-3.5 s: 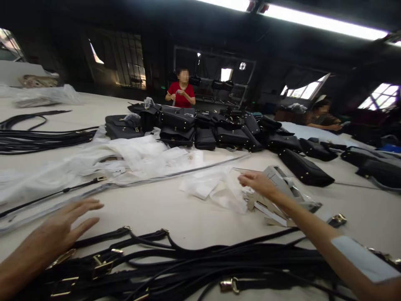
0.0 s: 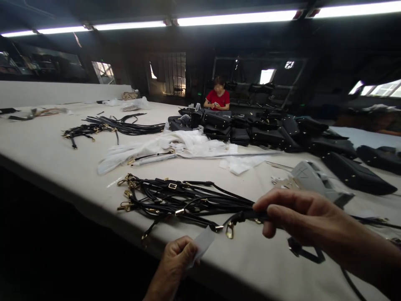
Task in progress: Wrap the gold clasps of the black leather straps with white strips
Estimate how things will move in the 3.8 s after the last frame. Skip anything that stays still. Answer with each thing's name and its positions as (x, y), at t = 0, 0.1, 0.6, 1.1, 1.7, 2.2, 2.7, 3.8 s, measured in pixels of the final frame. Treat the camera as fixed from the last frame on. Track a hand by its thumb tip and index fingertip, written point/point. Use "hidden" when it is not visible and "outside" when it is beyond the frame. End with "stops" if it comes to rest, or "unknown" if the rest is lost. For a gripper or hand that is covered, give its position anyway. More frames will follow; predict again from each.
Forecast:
black leather strap with gold clasps: (257, 216) (261, 225) (247, 251) (233, 255) (219, 253) (206, 264) (203, 260) (217, 263)
translucent white sleeve strip: (202, 242) (206, 249) (206, 271) (203, 270) (185, 253) (190, 265) (191, 260) (198, 275)
left hand: (194, 240)/(194, 263) (197, 245)/(199, 271) (196, 264)/(200, 291) (192, 262)/(203, 288) (180, 256)/(181, 263) (187, 266)/(193, 264) (188, 261)/(190, 265) (195, 264)/(194, 277)
right hand: (263, 207)/(253, 213) (276, 219)/(262, 224) (261, 243)/(253, 254) (235, 244)/(231, 254) (226, 260)/(218, 255) (215, 264)/(210, 267) (206, 260)/(210, 261) (219, 274)/(216, 273)

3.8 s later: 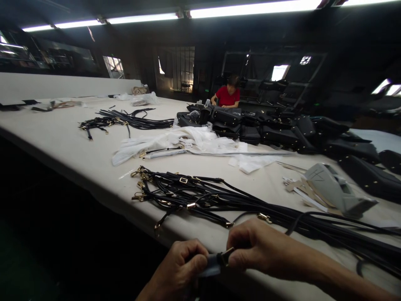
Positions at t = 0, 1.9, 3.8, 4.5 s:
black leather strap with gold clasps: (224, 258) (188, 166) (235, 149) (227, 151)
translucent white sleeve strip: (211, 266) (54, 264) (235, 149) (227, 151)
black leather strap with gold clasps: hidden hidden (223, 190) (227, 182)
left hand: (210, 256)/(207, 268) (46, 243)/(65, 236) (193, 141)/(189, 135) (234, 164)/(231, 163)

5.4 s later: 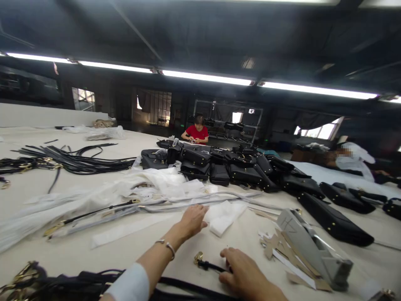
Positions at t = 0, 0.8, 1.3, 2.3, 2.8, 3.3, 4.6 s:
black leather strap with gold clasps: (218, 268) (233, 259) (234, 256) (224, 291) outside hidden hidden
translucent white sleeve strip: (141, 225) (130, 235) (152, 235) outside hidden hidden hidden
left hand: (207, 223)/(207, 212) (184, 234)/(184, 222) (154, 247)/(159, 236) (212, 291)/outside unknown
right hand: (228, 278)/(221, 259) (228, 251)/(228, 262) (232, 248)/(229, 259) (229, 296)/outside outside unknown

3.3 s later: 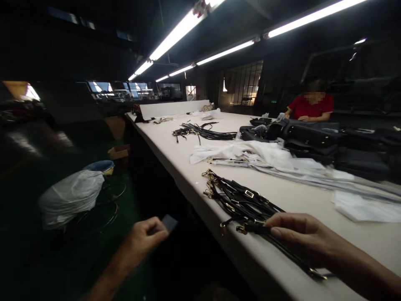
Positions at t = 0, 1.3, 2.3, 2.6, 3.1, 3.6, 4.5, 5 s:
black leather strap with gold clasps: (262, 227) (250, 242) (247, 252) (252, 259) (247, 264) (261, 268) (248, 272) (247, 274)
translucent white sleeve strip: (169, 224) (225, 256) (224, 270) (239, 262) (242, 267) (239, 265) (240, 269) (241, 269)
left hand: (166, 233)/(157, 239) (234, 261)/(232, 268) (235, 252)/(246, 275) (242, 254)/(256, 270) (244, 272)/(248, 276) (247, 283)/(250, 261) (249, 277)/(251, 279) (242, 265)/(239, 272)
right hand: (266, 226)/(263, 234) (252, 239)/(255, 260) (256, 249)/(259, 263) (263, 258)/(269, 272) (256, 269)/(251, 263) (272, 259)/(297, 297) (256, 274)/(259, 281) (253, 291)/(256, 289)

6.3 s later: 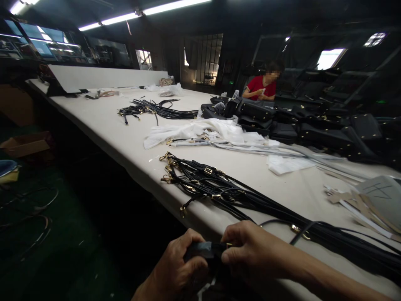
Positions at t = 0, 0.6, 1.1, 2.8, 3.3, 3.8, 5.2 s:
black leather strap with gold clasps: (218, 249) (210, 249) (167, 254) (279, 195) (262, 145) (326, 117) (265, 141)
translucent white sleeve strip: (200, 250) (194, 250) (160, 256) hidden hidden (184, 141) (265, 141)
left hand: (206, 258)/(203, 250) (198, 259)/(199, 259) (161, 271)/(176, 260) unknown
right hand: (230, 263)/(224, 261) (226, 254)/(232, 262) (170, 256)/(181, 264) (343, 184)/(349, 203) outside unknown

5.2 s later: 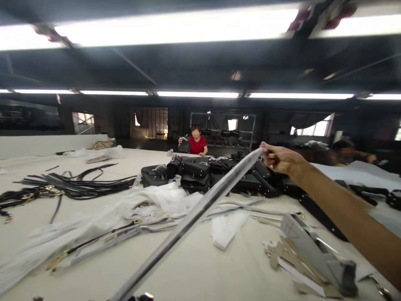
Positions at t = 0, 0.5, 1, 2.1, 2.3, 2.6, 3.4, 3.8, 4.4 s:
black leather strap with gold clasps: (200, 212) (209, 210) (218, 208) stops
translucent white sleeve strip: (200, 212) (209, 210) (218, 208) stops
black leather strap with gold clasps: hidden outside outside (227, 297) (238, 286) (247, 291) (259, 286) (256, 291) (259, 286)
stack of white strips: (227, 228) (227, 228) (227, 228) (227, 228) (228, 229) (231, 231) (190, 247) (185, 252) (184, 254)

